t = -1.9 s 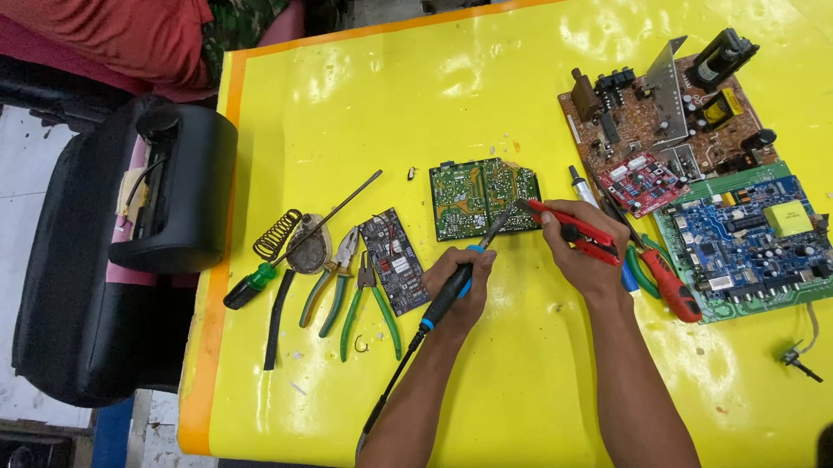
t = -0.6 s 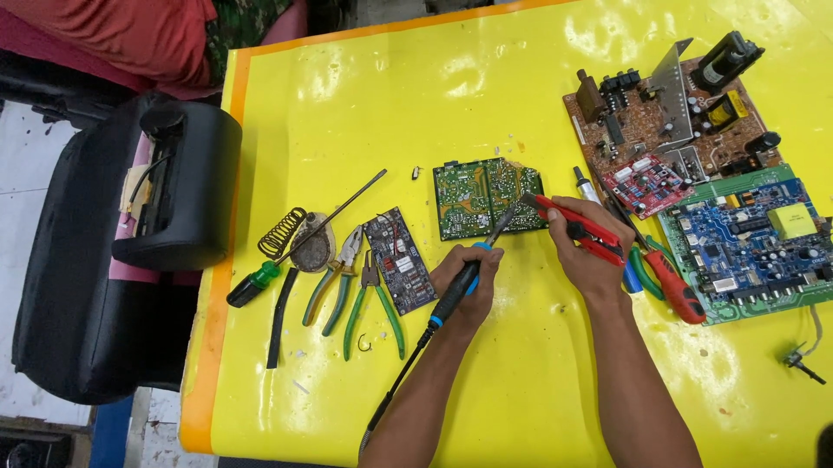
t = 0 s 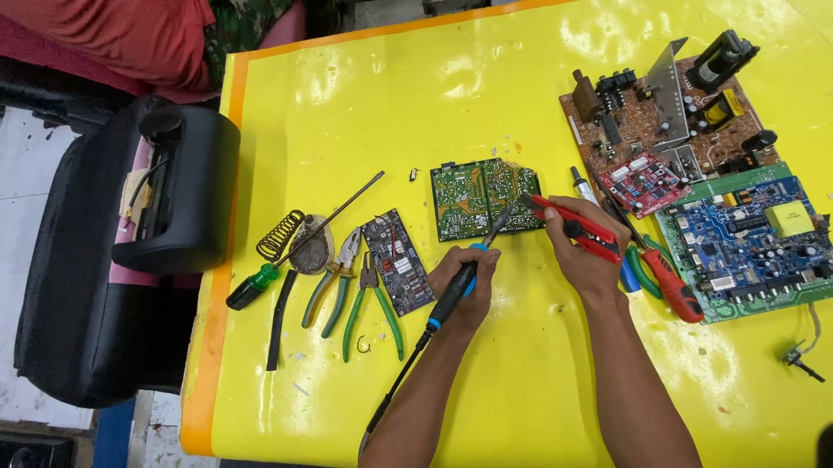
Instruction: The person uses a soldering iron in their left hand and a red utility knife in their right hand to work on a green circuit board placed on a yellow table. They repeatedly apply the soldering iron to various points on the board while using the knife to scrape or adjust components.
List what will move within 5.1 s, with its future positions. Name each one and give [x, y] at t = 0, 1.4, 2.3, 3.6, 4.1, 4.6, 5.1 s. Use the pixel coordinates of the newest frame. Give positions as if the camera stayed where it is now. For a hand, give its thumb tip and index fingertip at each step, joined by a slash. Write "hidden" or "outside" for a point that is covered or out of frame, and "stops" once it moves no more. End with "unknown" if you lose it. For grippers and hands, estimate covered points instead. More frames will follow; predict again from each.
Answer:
black and blue soldering iron: [458, 285] [461, 285] [457, 284] [439, 277] stops
red utility knife: [575, 227] [579, 226] [574, 229] [557, 230] stops
left hand: [491, 249]/[489, 259] [496, 249]/[492, 260] [490, 248]/[487, 257] [464, 236]/[464, 252] [452, 239]/[458, 250] stops
right hand: [551, 212]/[553, 196] [554, 210]/[556, 196] [549, 213]/[551, 198] [530, 216]/[532, 203] stops

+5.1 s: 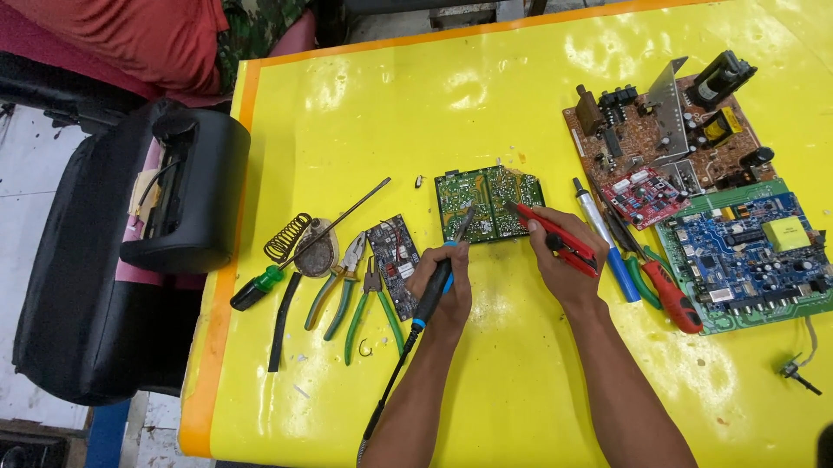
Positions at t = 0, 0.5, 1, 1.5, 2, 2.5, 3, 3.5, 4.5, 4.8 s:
red utility knife: [557, 238] [554, 239] [563, 237] [576, 241] [571, 239] [570, 239] [573, 237] [549, 237] [564, 224] [565, 224]
left hand: [458, 244]/[461, 257] [454, 246]/[460, 258] [452, 243]/[458, 255] [449, 244]/[454, 254] [449, 243]/[451, 253] [450, 240]/[453, 252] [442, 240]/[447, 252] [444, 241]/[449, 253] [441, 240]/[447, 246] [442, 237]/[449, 243]
right hand: [533, 224]/[536, 209] [529, 225]/[531, 210] [538, 222]/[541, 207] [553, 223]/[554, 212] [548, 223]/[550, 211] [551, 223]/[551, 212] [552, 221]/[554, 209] [525, 225]/[526, 211] [541, 212]/[547, 194] [541, 213]/[547, 195]

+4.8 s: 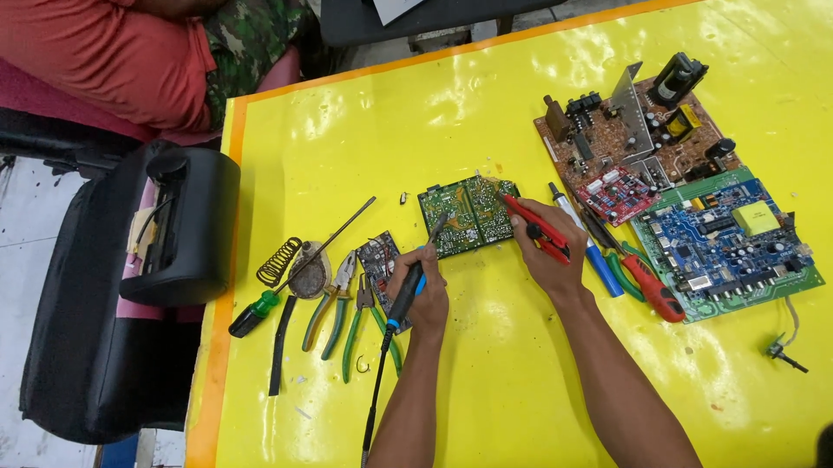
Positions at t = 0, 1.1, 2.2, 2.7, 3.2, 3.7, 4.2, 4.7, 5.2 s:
red utility knife: [539, 227] [543, 229] [541, 232] [531, 234] [523, 238] stops
right hand: [516, 218]/[519, 201] [522, 217]/[525, 201] [522, 220]/[522, 207] [511, 224]/[512, 211] [502, 226]/[504, 214] [495, 230]/[498, 220] [498, 228]/[501, 217] stops

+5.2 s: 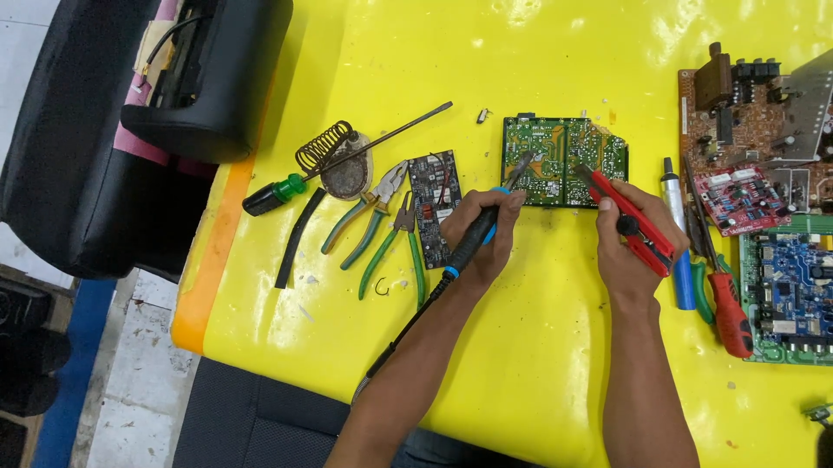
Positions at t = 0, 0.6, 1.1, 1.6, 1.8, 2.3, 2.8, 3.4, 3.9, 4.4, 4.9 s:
black and blue soldering iron: [476, 234] [475, 236] [474, 235] [473, 234] [472, 234] [503, 253] stops
red utility knife: [630, 221] [628, 222] [634, 219] [632, 221] [635, 221] [657, 220] [658, 222] [666, 228] stops
left hand: [515, 204]/[509, 199] [513, 203]/[509, 200] [511, 206]/[507, 202] [510, 205]/[505, 200] [510, 206]/[503, 201] [552, 226]/[548, 230] stops
right hand: [611, 197]/[618, 184] [611, 197]/[617, 185] [615, 196]/[622, 183] [615, 196]/[622, 185] [617, 198]/[623, 185] [638, 195]/[648, 183] [638, 196]/[648, 185] [651, 201]/[657, 193] stops

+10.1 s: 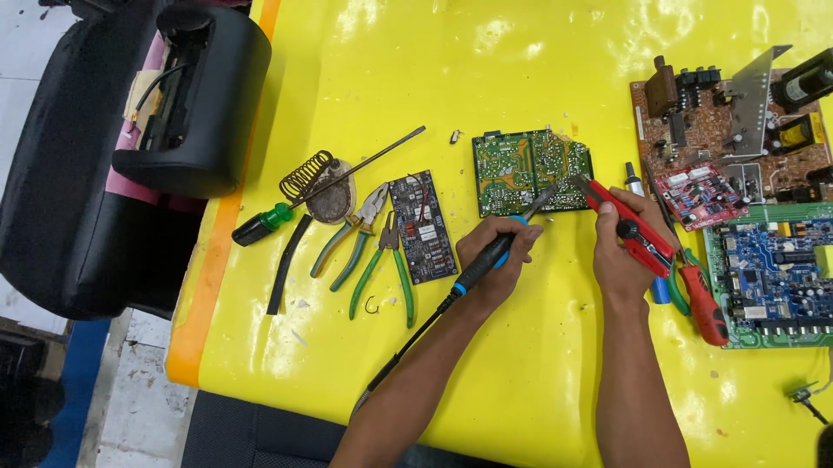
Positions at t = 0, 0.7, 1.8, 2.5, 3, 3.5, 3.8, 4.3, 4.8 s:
black and blue soldering iron: [488, 257] [490, 259] [494, 260] [491, 258] [493, 257] [492, 257] [491, 258] [493, 258] [467, 245]
left hand: [535, 226]/[530, 234] [535, 227]/[530, 234] [540, 232]/[536, 238] [536, 228]/[532, 234] [537, 228]/[533, 236] [537, 226]/[532, 235] [535, 227]/[532, 235] [537, 227]/[531, 236] [501, 212]/[503, 218]

